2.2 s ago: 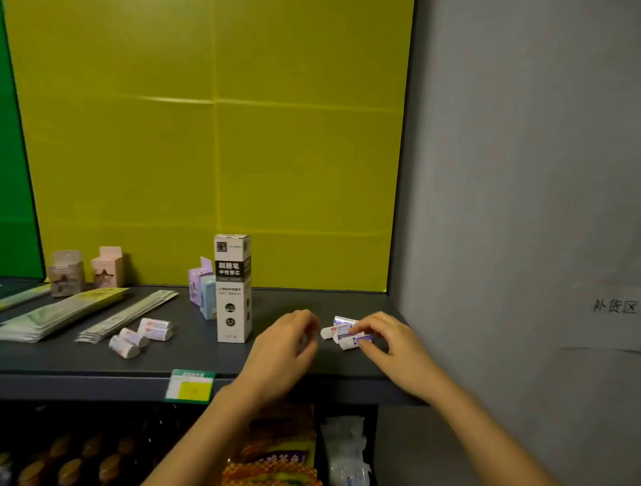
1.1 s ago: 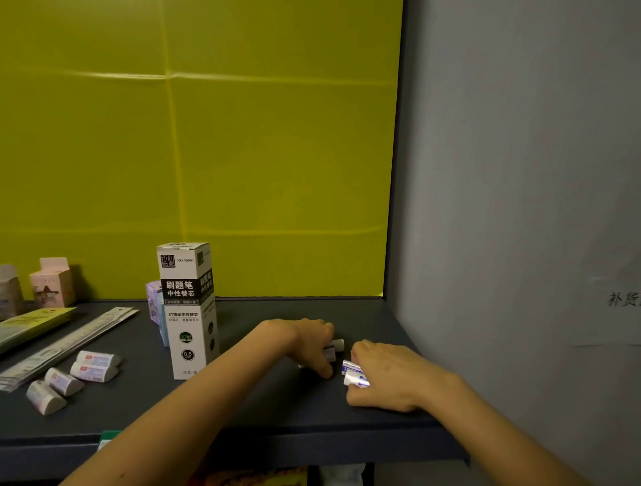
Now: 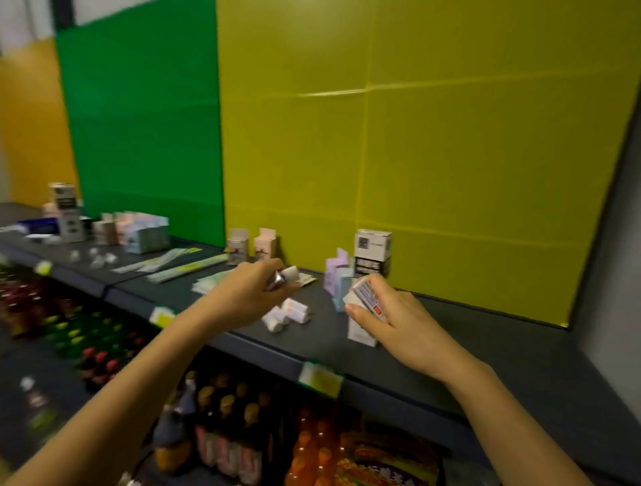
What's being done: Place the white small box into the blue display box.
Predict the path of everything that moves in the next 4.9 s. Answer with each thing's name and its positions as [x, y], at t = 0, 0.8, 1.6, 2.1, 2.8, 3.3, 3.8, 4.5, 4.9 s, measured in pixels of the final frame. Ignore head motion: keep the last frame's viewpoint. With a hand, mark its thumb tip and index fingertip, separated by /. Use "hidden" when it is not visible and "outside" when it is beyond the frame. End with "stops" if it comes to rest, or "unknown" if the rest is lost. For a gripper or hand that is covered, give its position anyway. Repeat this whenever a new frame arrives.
bunch of small white erasers: [365, 299] outside outside outside [50, 199] [60, 207] [72, 212] [74, 216] [76, 219]
bunch of small white erasers: [283, 278] outside outside outside [7, 198] [56, 208] [71, 215] stops
left hand: [300, 283]/[280, 283] outside outside outside [13, 200]/[16, 202] [55, 212]/[60, 211] [67, 219]/[75, 218] stops
right hand: [343, 302]/[351, 297] outside outside outside [43, 198]/[56, 202] [57, 208]/[61, 209] [66, 212]/[77, 211] [72, 216]/[78, 216] [75, 217]/[81, 217]

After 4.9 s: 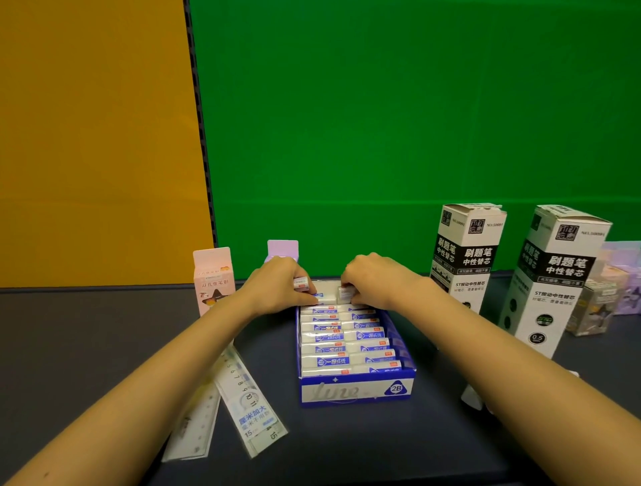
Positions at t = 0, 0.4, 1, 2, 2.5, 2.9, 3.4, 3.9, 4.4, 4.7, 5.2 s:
bunch of small white erasers: [347, 294] [349, 288] [349, 294] [350, 306] [349, 306] hidden hidden hidden hidden hidden hidden
bunch of small white erasers: [302, 285] [305, 286] [308, 280] [328, 306] [329, 306] hidden hidden hidden hidden hidden hidden
bunch of small white erasers: [474, 399] [474, 399] [474, 399] [474, 399] [474, 399] [474, 399] [474, 399] [502, 378] [498, 365] [506, 365] [387, 275]
bunch of small white erasers: [551, 378] [551, 378] [551, 378] [551, 378] [551, 378] [551, 378] [551, 378] [537, 378] [550, 380] [557, 376] [474, 327]
left hand: [318, 299]/[315, 294] [319, 299]/[315, 294] [311, 274]/[307, 282] [330, 305]/[330, 298] [329, 304]/[327, 303] [383, 313]/[380, 309] [548, 402]/[474, 371] [504, 392]/[467, 365] [489, 372]/[467, 349] [482, 373]/[474, 356] [396, 285]/[382, 296]
right hand: [351, 289]/[351, 283] [345, 294]/[347, 282] [350, 297]/[340, 283] [360, 303]/[350, 296] [361, 300]/[351, 297] [429, 298]/[405, 296] [547, 384]/[537, 358] [540, 391]/[529, 371] [548, 399]/[540, 372] [543, 394]/[547, 361] [465, 330]/[454, 319]

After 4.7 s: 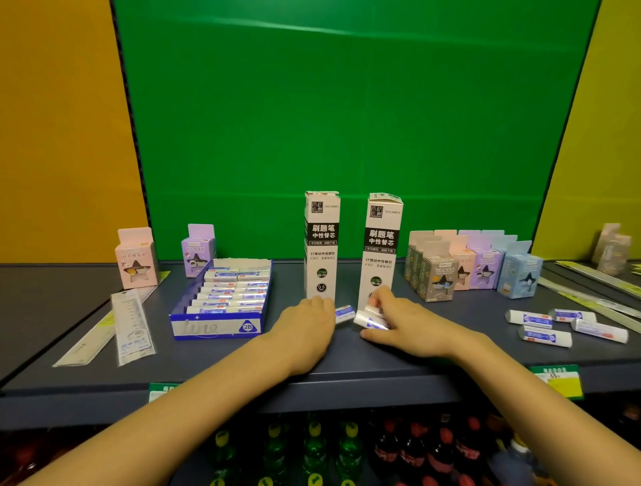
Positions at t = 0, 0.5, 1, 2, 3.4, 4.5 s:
bunch of small white erasers: [344, 315] [238, 239] [176, 246] [216, 273] [216, 277] [210, 258]
bunch of small white erasers: [372, 320] [292, 277] [229, 261] [243, 271] [249, 271] [229, 266]
left hand: [322, 319]/[324, 309] [243, 247]/[237, 256] [168, 253]/[169, 266] [218, 273]/[223, 265] [221, 279]/[228, 269] [210, 259]/[216, 258]
right hand: [357, 331]/[370, 310] [290, 279]/[292, 275] [232, 269]/[241, 265] [245, 272]/[242, 268] [250, 274]/[249, 271] [238, 264]/[238, 265]

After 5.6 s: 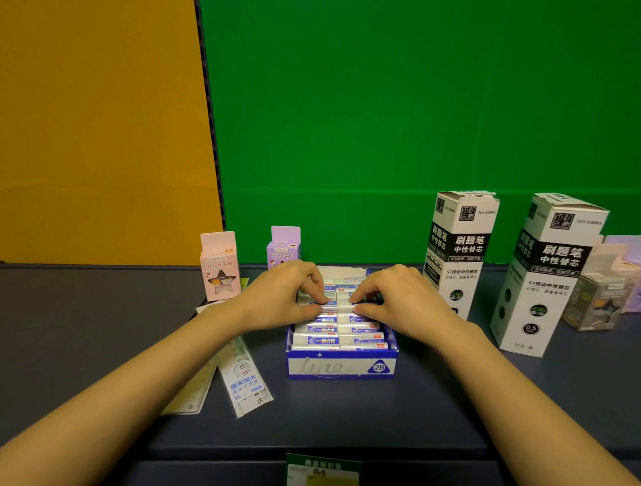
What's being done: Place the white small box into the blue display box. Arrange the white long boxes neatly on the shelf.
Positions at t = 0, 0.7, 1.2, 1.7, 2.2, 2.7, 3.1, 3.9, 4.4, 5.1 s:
tall white pen refill box: [458, 261] [458, 261] [458, 261] [453, 265] [562, 268] outside outside outside outside outside
tall white pen refill box: [548, 274] [548, 274] [548, 274] [536, 276] outside hidden hidden outside outside outside
left hand: [325, 305]/[332, 298] [337, 295]/[337, 280] [460, 273]/[413, 203] [475, 292]/[441, 237] [589, 279]/[556, 251] outside outside outside outside outside
right hand: [351, 305]/[345, 297] [358, 293]/[354, 293] [552, 248]/[580, 214] [491, 303]/[526, 268] outside outside unknown

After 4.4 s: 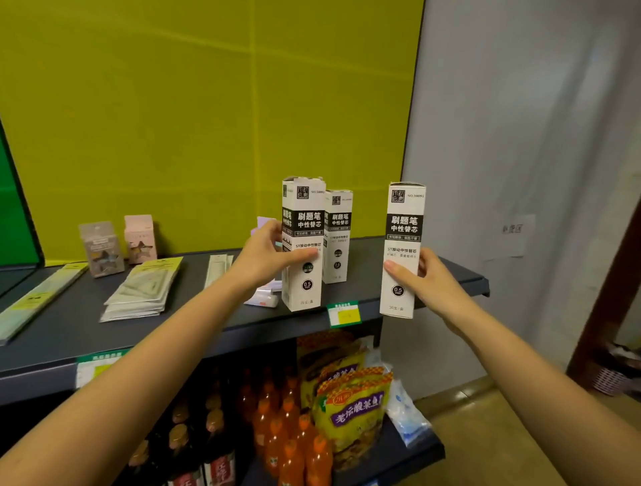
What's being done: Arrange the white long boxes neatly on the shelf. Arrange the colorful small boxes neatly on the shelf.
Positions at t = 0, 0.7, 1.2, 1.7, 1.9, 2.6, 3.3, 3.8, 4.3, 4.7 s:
tall white pen refill box: [302, 245] [321, 239] [330, 236] [330, 234] [330, 234] [330, 234] [330, 234] [330, 234] [330, 234] hidden
tall white pen refill box: [403, 251] [372, 236] [374, 232] [374, 232] [374, 232] [374, 232] [374, 232] [374, 232] [374, 232] hidden
small purple star-window box: [265, 225] [265, 225] [265, 225] [265, 225] [265, 225] [265, 225] [264, 240] [244, 220] [99, 253] outside
small blue star-window box: [290, 245] [290, 245] [290, 245] [290, 245] [290, 245] [290, 245] [284, 251] [268, 232] [201, 246] [33, 300]
left hand: [318, 249]/[304, 230] [331, 242]/[316, 227] [340, 241]/[321, 227] [332, 238]/[308, 218] [311, 247]/[302, 238] [243, 247]/[237, 244] [261, 248]/[255, 218] [245, 222]/[242, 211] [98, 249]/[90, 242] outside
right hand: [386, 261]/[396, 248] [365, 246]/[366, 234] [367, 242]/[364, 230] [380, 241]/[387, 217] [392, 239]/[396, 230] [298, 261]/[292, 253] [283, 240]/[289, 221] [261, 231]/[270, 208] [196, 232]/[201, 219] [19, 286]/[26, 260]

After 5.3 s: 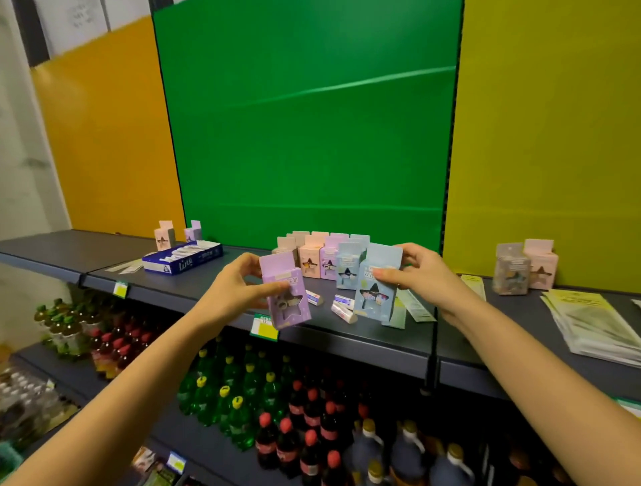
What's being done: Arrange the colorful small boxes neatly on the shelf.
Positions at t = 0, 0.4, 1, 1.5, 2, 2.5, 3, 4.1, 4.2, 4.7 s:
small purple star-window box: [285, 290] [290, 254] [319, 258] [323, 263] [324, 262] [324, 262] [324, 262] [324, 262] [324, 262] hidden
small blue star-window box: [378, 284] [354, 250] [343, 262] [338, 271] [340, 270] [340, 271] [340, 271] [340, 271] [340, 271] hidden
bunch of small white erasers: [314, 299] [314, 299] [314, 299] [314, 299] [314, 299] [314, 299] [309, 300] [166, 272] [135, 272] [94, 254]
bunch of small white erasers: [344, 308] [344, 308] [344, 308] [344, 308] [344, 308] [344, 308] [336, 303] [237, 270] [213, 267] [176, 248]
left hand: [287, 283]/[275, 268] [291, 250]/[284, 240] [319, 257]/[315, 243] [322, 260]/[319, 243] [321, 259]/[320, 235] [291, 304]/[316, 284] [306, 309]/[310, 298] [177, 263]/[176, 271] [146, 264]/[145, 270] [100, 250]/[103, 256]
right hand: [373, 270]/[380, 252] [350, 241]/[357, 225] [339, 259]/[348, 239] [337, 266]/[348, 246] [340, 265]/[353, 244] [327, 311]/[343, 289] [326, 309]/[341, 307] [227, 274]/[236, 276] [200, 269]/[213, 272] [169, 247]/[172, 251]

